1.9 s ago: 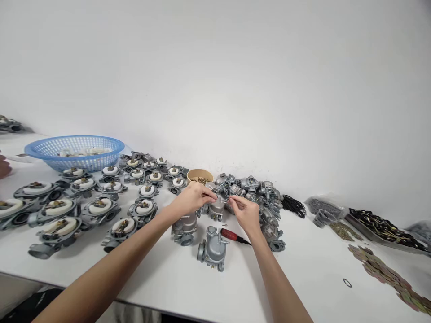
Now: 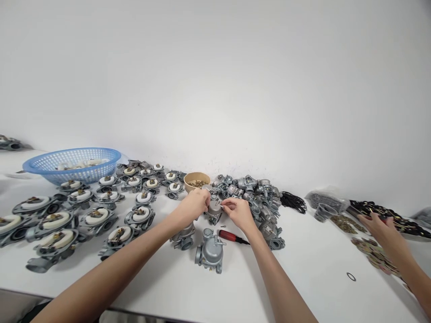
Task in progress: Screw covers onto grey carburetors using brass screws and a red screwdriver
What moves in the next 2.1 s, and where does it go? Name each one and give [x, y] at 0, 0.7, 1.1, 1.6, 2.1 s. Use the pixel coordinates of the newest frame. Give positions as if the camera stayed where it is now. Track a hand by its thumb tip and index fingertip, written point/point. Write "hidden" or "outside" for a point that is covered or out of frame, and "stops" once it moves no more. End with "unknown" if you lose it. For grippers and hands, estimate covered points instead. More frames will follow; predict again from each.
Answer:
left hand: [202, 207]/[207, 209] [203, 208]/[207, 212] [203, 207]/[207, 212] [200, 208]/[206, 211] [205, 199]/[206, 202]

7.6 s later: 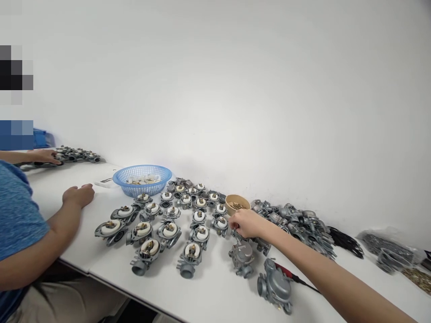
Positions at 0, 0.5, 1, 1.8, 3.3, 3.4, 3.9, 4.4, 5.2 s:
red-handled screwdriver: [291, 275] [291, 275] [292, 272] [311, 201] [271, 206] [270, 206] [267, 204] stops
right hand: [243, 228]/[235, 232] [243, 222]/[238, 223] [290, 263]/[289, 266] [305, 202]/[300, 187] [267, 204]/[260, 193] [267, 205]/[259, 192] [261, 202]/[257, 188] stops

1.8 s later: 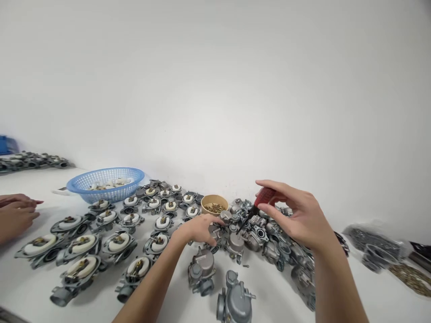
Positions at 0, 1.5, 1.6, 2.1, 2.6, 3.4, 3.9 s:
red-handled screwdriver: [257, 205] [228, 210] stops
right hand: [261, 204]/[253, 185] [229, 207]/[221, 194] [229, 208]/[220, 194] [223, 205]/[220, 188] stops

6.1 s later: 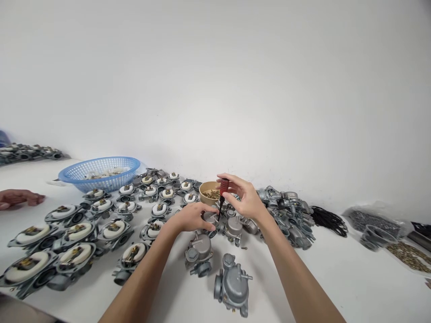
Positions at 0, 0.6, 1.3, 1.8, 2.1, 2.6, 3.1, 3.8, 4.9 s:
left hand: [215, 228]/[219, 213] [218, 223]/[217, 209] [212, 211]/[208, 212] [212, 211]/[207, 213] [211, 210]/[206, 212] [213, 208]/[211, 205] [207, 230]/[219, 217] [210, 230]/[218, 211] [208, 234]/[215, 224]

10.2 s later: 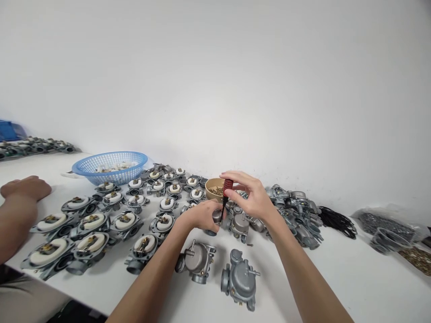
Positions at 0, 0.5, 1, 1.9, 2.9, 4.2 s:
red-handled screwdriver: [226, 195] [226, 191] [224, 191] [227, 190] [226, 191] [246, 196]
left hand: [218, 230]/[222, 220] [217, 230]/[222, 220] [218, 228]/[222, 218] [220, 229]/[223, 220] [219, 230]/[224, 220] [220, 232]/[231, 216]
right hand: [225, 190]/[219, 177] [225, 187]/[222, 173] [226, 186]/[216, 176] [223, 189]/[223, 176] [222, 189]/[222, 176] [243, 189]/[241, 177]

